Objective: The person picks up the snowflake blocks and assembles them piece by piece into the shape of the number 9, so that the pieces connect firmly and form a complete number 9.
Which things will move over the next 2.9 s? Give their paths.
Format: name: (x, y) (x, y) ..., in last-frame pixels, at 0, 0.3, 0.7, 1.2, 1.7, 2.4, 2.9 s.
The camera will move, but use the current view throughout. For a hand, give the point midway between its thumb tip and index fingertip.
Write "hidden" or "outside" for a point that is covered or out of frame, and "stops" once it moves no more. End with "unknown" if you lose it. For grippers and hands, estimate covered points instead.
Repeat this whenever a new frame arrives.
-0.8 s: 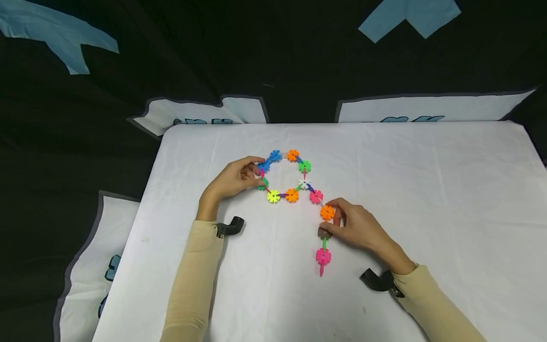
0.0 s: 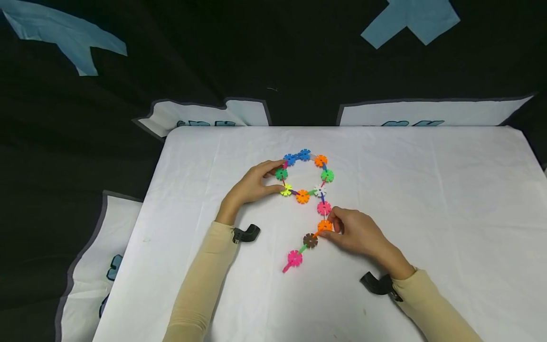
right hand: (320, 232) (319, 232) (314, 231) (294, 252) (298, 248) stops

